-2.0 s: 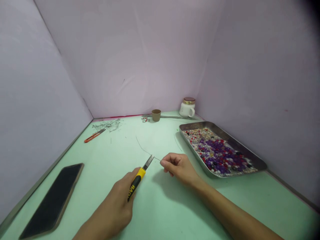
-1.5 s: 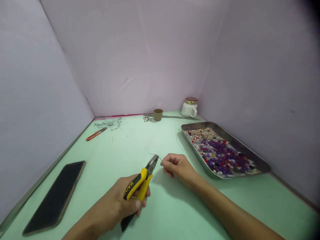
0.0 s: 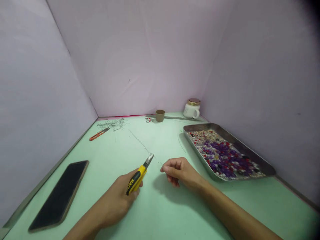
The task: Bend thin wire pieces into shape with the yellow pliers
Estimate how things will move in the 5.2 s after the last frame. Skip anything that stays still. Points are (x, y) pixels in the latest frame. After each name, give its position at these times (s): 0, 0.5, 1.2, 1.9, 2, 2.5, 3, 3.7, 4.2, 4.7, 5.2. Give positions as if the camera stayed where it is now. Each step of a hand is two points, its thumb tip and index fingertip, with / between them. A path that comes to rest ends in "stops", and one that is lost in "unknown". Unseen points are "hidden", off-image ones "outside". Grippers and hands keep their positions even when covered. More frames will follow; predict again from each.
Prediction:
yellow and black pliers: (138, 175) (147, 182) (148, 179) (146, 183) (147, 180) (146, 188) (147, 179) (144, 184) (144, 180) (143, 176) (150, 184)
long thin wire: (157, 159) (162, 161) (162, 162) (163, 163) (162, 163) (165, 162) (162, 164) (163, 160) (162, 159) (166, 155) (166, 162)
left hand: (141, 190)/(143, 187) (144, 205)/(153, 195) (132, 201)/(147, 171) (148, 202)/(154, 196) (141, 198)/(153, 183) (148, 213)/(155, 206) (133, 200)/(148, 171) (147, 203)/(154, 187) (149, 197)/(153, 188) (146, 194)/(151, 182) (152, 205)/(161, 192)
right hand: (162, 168)/(162, 172) (163, 165)/(164, 168) (164, 167)/(166, 169) (165, 166)/(167, 171) (164, 167)/(166, 171) (166, 166)/(167, 170) (163, 167)/(166, 171) (166, 162)/(163, 164) (168, 164)/(167, 168) (170, 160)/(168, 164) (168, 163)/(167, 168)

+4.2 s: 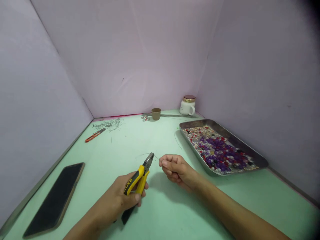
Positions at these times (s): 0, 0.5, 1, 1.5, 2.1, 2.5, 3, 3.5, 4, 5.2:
yellow and black pliers: (139, 179) (138, 176) (145, 183) (145, 182) (145, 182) (145, 180) (143, 185) (142, 180) (142, 177) (139, 178)
left hand: (144, 197)/(149, 187) (142, 193)/(146, 181) (147, 204)/(156, 190) (148, 200)/(152, 192) (146, 197)/(150, 192) (130, 200)/(144, 172) (146, 204)/(146, 203) (142, 198)/(150, 189) (133, 194)/(146, 177) (137, 198)/(143, 195)

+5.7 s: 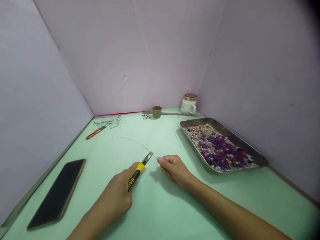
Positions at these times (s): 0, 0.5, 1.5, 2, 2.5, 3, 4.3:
yellow and black pliers: (138, 171) (133, 171) (132, 176) (134, 166) (132, 179) (134, 166) (133, 174)
left hand: (133, 187)/(143, 174) (135, 189)/(139, 185) (135, 191)/(141, 181) (121, 183)/(134, 161) (132, 195)/(143, 179) (128, 184)/(137, 169) (133, 194)/(135, 191)
right hand: (157, 157)/(163, 171) (157, 159)/(161, 171) (158, 159)/(162, 170) (159, 158)/(163, 169) (159, 158)/(163, 169) (160, 156)/(164, 168) (158, 162)/(158, 164)

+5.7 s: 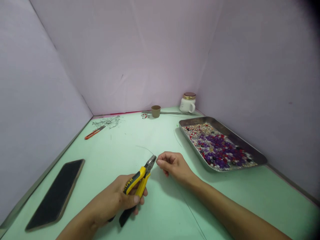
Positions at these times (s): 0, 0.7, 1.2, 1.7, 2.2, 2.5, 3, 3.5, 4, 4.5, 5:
yellow and black pliers: (139, 181) (141, 176) (139, 184) (141, 174) (138, 186) (141, 174) (140, 184) (141, 172) (138, 182) (132, 166) (129, 174)
left hand: (143, 200)/(146, 193) (137, 193)/(147, 175) (144, 205)/(147, 196) (132, 195)/(143, 167) (142, 205)/(147, 193) (131, 193)/(143, 169) (144, 206)/(150, 195) (130, 192)/(142, 165) (142, 199)/(148, 187) (131, 185)/(138, 174) (132, 193)/(138, 185)

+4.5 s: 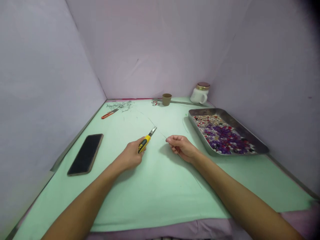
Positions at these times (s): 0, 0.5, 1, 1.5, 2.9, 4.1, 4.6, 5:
yellow and black pliers: (146, 141) (144, 145) (137, 134) (139, 136) (142, 138) (153, 150) stops
long thin wire: (162, 135) (165, 134) (151, 122) (150, 123) (156, 125) (168, 134) stops
left hand: (144, 154)/(150, 148) (147, 158)/(151, 154) (140, 147)/(143, 142) (141, 151)/(144, 145) (144, 152)/(147, 147) (154, 165)/(160, 157) (152, 165)/(158, 160) (154, 160)/(158, 155)
right hand: (167, 141)/(168, 143) (170, 139)/(171, 142) (173, 151)/(171, 151) (148, 186)/(147, 188) (199, 206)/(193, 215) (166, 135)/(167, 137) stops

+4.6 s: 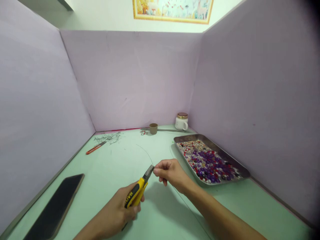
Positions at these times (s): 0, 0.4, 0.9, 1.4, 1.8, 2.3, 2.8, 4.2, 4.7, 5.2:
left hand: (138, 212)/(144, 203) (140, 204)/(145, 195) (142, 205)/(144, 202) (132, 203)/(141, 184) (140, 208)/(144, 201) (137, 202)/(143, 192) (138, 204)/(143, 196) (134, 203)/(140, 196) (136, 202)/(145, 187) (137, 201)/(144, 190)

